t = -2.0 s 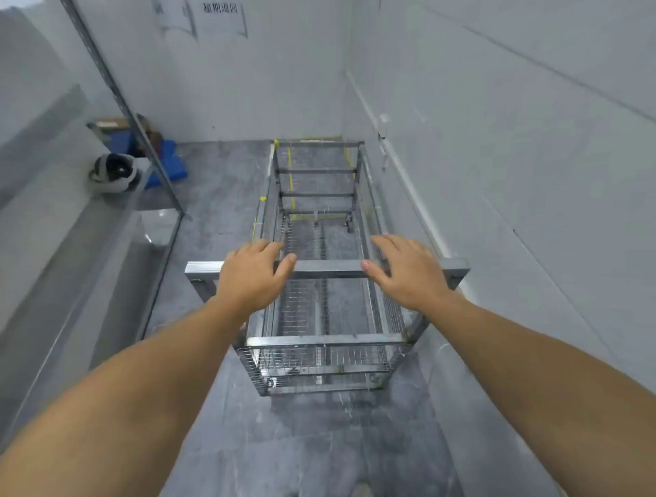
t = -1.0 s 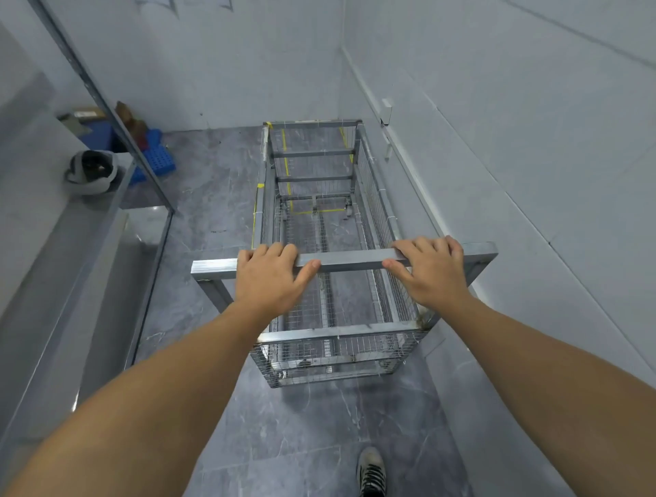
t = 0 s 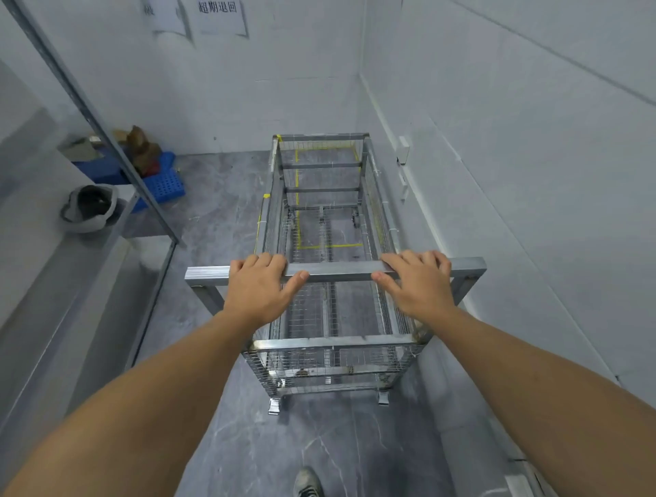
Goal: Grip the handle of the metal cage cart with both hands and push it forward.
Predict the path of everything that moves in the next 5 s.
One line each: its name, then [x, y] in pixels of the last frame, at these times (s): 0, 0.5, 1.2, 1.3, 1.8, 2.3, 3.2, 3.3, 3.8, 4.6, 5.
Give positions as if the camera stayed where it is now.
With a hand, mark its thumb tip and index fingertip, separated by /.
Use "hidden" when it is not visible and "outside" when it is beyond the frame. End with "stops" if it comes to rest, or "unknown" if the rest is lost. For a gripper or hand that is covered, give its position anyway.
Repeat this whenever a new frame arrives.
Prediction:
metal cage cart: [327, 270] [326, 218] [337, 164] [335, 157] [319, 125] [320, 102] [305, 100] [301, 102] [305, 115] [274, 130] [272, 120]
left hand: [303, 271]/[282, 278] [310, 218]/[293, 227] [317, 162]/[303, 171] [316, 154]/[301, 164] [306, 120]/[294, 131] [306, 96]/[295, 107] [289, 96]/[280, 107] [285, 99]/[276, 109] [291, 110]/[281, 122] [261, 126]/[252, 135] [259, 116]/[250, 123]
right hand: [375, 270]/[381, 262] [373, 216]/[378, 216] [368, 161]/[372, 165] [364, 155]/[369, 158] [348, 121]/[353, 125] [344, 100]/[350, 106] [327, 99]/[336, 106] [324, 102]/[333, 109] [331, 113]/[340, 120] [305, 131]/[317, 137] [299, 118]/[310, 125]

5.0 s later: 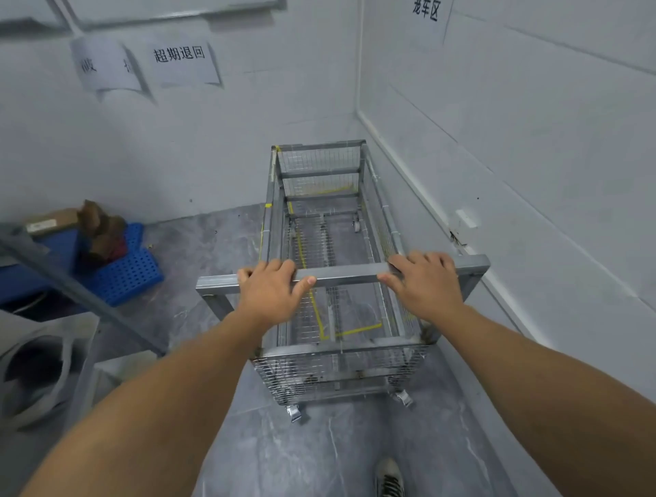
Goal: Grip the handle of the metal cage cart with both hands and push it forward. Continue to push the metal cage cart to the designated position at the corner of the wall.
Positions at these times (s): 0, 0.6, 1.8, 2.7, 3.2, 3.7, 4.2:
metal cage cart: [332, 275] [350, 213] [378, 168] [364, 164] stops
left hand: [310, 274]/[292, 280] [335, 212]/[317, 220] [361, 164]/[344, 174] [355, 160]/[338, 171] stops
right hand: [382, 271]/[392, 269] [392, 208]/[398, 208] [407, 159]/[410, 161] [400, 154]/[402, 155] stops

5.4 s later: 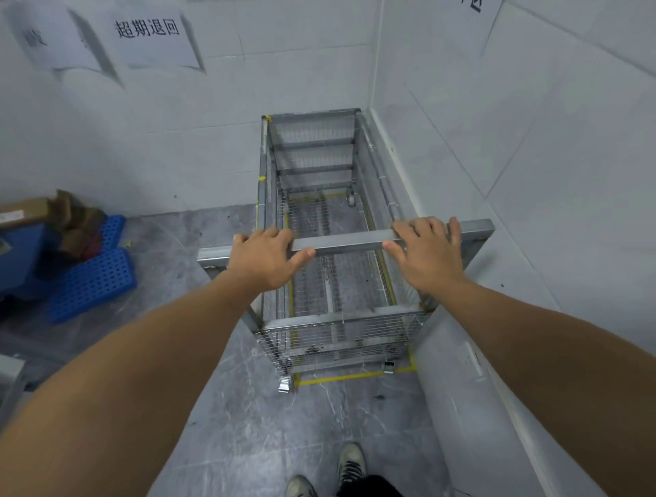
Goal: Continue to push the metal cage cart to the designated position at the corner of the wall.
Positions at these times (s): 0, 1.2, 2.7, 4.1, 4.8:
metal cage cart: [329, 243] [342, 241] [328, 237] [333, 242] [279, 244]
left hand: [311, 249]/[287, 251] [312, 246]/[282, 254] [324, 244]/[299, 252] [320, 245]/[300, 248] [235, 249]/[239, 249]
right hand: [389, 239]/[397, 231] [389, 240]/[397, 235] [369, 241]/[373, 235] [368, 239]/[369, 231] [335, 242]/[357, 229]

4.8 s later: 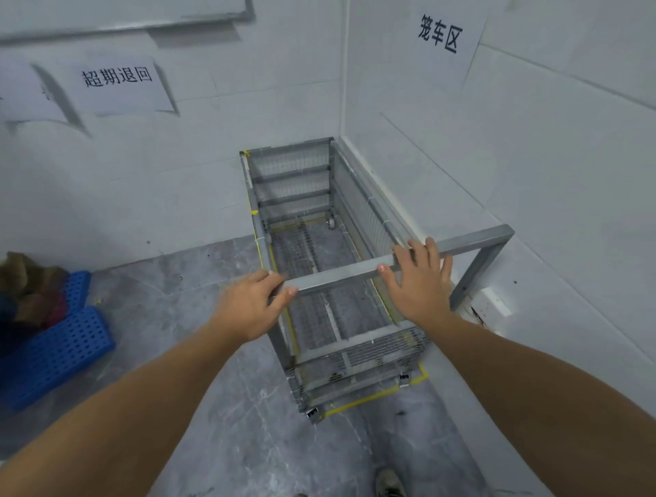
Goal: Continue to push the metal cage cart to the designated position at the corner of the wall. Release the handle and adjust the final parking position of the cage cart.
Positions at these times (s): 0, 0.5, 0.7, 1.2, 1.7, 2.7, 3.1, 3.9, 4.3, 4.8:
metal cage cart: [328, 275] [329, 273] [339, 267] [371, 256] [386, 254] [417, 247] [420, 251] [388, 255] [339, 269] [339, 269]
left hand: [292, 286]/[286, 286] [289, 271]/[288, 291] [300, 263]/[300, 283] [321, 252]/[321, 274] [381, 260]/[358, 258] [405, 255]/[380, 252] [409, 260]/[384, 261] [395, 263]/[380, 245] [336, 254]/[324, 237] [294, 241]/[283, 228]
right hand: [384, 265]/[395, 249] [376, 264]/[387, 245] [385, 257]/[394, 240] [406, 245]/[410, 232] [436, 242]/[432, 226] [465, 233]/[469, 232] [472, 239]/[480, 239] [432, 246]/[432, 231] [371, 245]/[372, 234] [333, 232]/[336, 221]

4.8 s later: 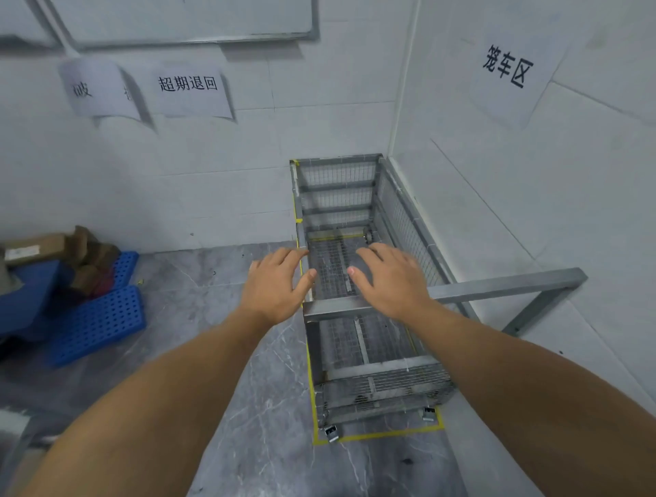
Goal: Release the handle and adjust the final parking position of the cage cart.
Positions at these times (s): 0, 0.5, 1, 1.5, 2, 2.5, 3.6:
metal cage cart: [361, 297] [361, 297] [361, 297] [361, 297] [365, 284] stops
left hand: [311, 269]/[304, 253] [256, 231]/[258, 214] [257, 229]/[264, 217] [284, 230]/[293, 224] [298, 242]/[307, 240] [303, 237]/[313, 235] [306, 240]/[317, 237]
right hand: [353, 266]/[360, 253] [288, 225]/[302, 215] [278, 243]/[296, 243] [299, 262]/[315, 262] [300, 269]/[314, 274] [304, 276]/[315, 281] [308, 274]/[321, 278]

